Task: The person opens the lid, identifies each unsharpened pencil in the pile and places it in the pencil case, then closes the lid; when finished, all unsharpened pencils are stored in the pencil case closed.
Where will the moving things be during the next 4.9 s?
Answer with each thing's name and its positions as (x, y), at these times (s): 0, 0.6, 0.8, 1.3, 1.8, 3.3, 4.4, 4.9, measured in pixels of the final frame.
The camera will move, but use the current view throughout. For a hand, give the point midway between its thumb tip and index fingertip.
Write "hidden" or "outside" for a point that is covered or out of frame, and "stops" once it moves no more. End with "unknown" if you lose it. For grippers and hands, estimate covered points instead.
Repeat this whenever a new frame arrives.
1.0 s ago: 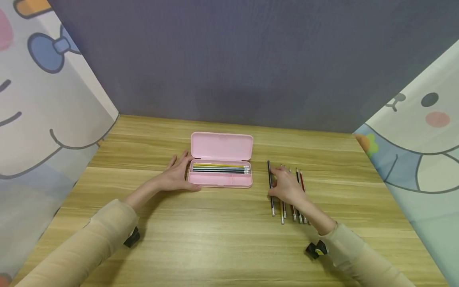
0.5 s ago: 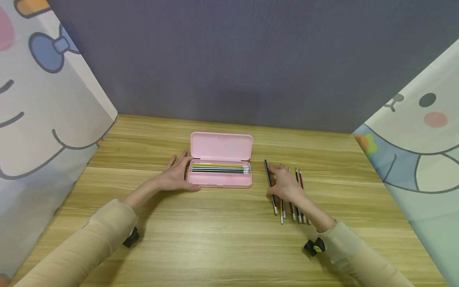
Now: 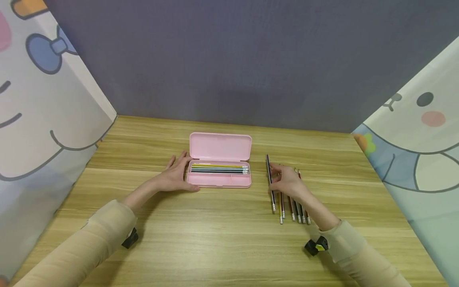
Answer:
dark blue unsharpened pencil: (270, 183) (265, 173) (260, 165) (232, 154) (221, 166) (221, 173) stops
right hand: (270, 177) (265, 167) (259, 159) (231, 154) (218, 165) (249, 128) (243, 138) (242, 144)

